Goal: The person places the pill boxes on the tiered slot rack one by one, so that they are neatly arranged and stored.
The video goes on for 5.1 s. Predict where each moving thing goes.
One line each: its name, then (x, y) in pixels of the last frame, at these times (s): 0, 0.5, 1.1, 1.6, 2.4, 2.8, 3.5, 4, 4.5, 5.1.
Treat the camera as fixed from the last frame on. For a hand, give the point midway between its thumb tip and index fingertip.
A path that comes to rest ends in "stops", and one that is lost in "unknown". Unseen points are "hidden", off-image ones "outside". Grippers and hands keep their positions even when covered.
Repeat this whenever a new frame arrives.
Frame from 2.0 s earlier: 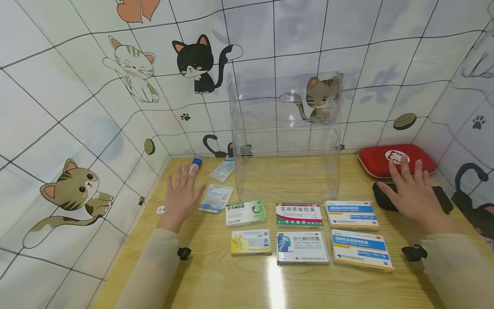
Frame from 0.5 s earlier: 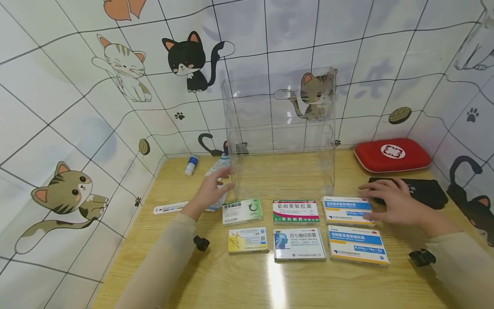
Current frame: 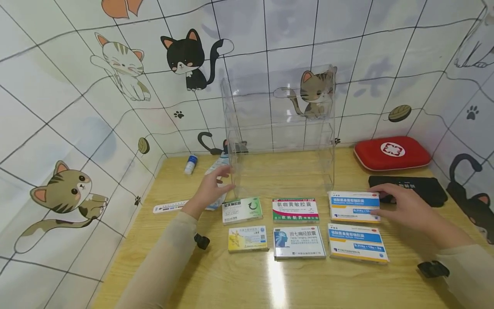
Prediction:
blue, white and orange pill box: (355, 207) (357, 196) (304, 109) (266, 72) (250, 83) stops
blue, white and orange pill box: (357, 243) (357, 243) (357, 243) (357, 243) (357, 243) (357, 243) (357, 243) (357, 243) (359, 240) (355, 183)
right hand: (371, 203) (381, 190) (329, 102) (288, 64) (271, 77) (295, 125) (355, 200) (375, 236) (378, 239) (387, 180)

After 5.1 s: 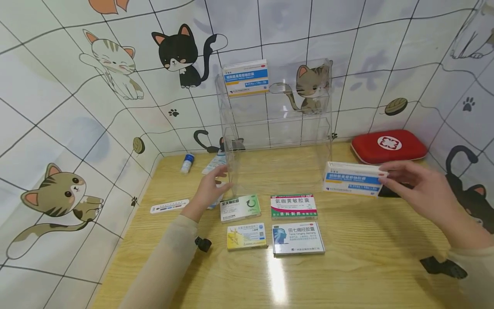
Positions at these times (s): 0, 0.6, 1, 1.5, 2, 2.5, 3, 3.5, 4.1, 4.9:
blue, white and orange pill box: (353, 179) (317, 68) (308, 45) (302, 64) (296, 72) stops
pink, white and green pill box: (293, 207) (293, 207) (293, 207) (293, 207) (293, 207) (293, 207) (293, 207) (293, 207) (294, 207) (280, 164)
right hand: (384, 175) (350, 60) (337, 38) (328, 48) (321, 58) (328, 115) (317, 187) (316, 203) (317, 203) (308, 159)

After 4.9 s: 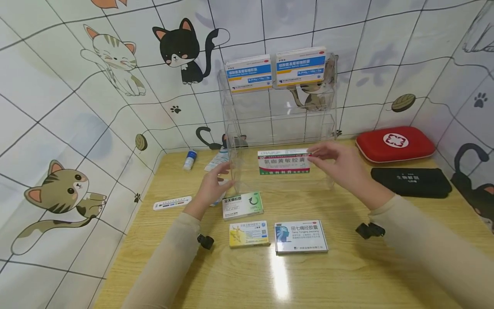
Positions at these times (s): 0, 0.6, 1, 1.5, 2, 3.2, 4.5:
pink, white and green pill box: (283, 161) (260, 91) (252, 101) stops
white pill box with blue head picture: (300, 237) (300, 237) (300, 237) (300, 237) (300, 237) (300, 238) (305, 216)
right hand: (311, 156) (288, 85) (276, 93) (296, 111) (318, 179) (320, 234) (326, 206)

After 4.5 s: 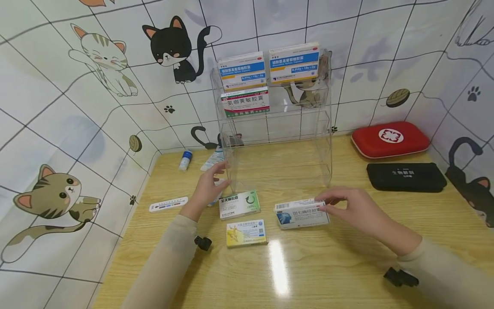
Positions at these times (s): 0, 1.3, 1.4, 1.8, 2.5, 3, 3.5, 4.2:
white pill box with blue head picture: (302, 214) (298, 87) (297, 90) stops
yellow and white pill box: (245, 233) (245, 233) (245, 233) (245, 233) (245, 233) (245, 233) (247, 232) (256, 196)
right hand: (322, 204) (321, 75) (320, 79) (320, 85) (279, 165) (265, 222) (265, 232) (276, 188)

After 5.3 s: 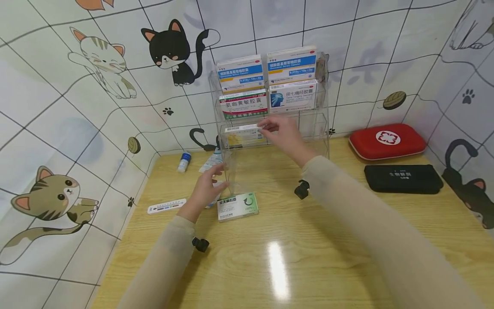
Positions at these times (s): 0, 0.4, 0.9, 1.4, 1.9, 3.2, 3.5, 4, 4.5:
green and white pill box: (238, 206) (238, 206) (238, 206) (237, 210) (239, 209) (288, 134) (294, 118) (294, 124) (292, 129)
right hand: (262, 128) (262, 148) (255, 196) (255, 205) (257, 205) (312, 130) (317, 109) (317, 116) (315, 123)

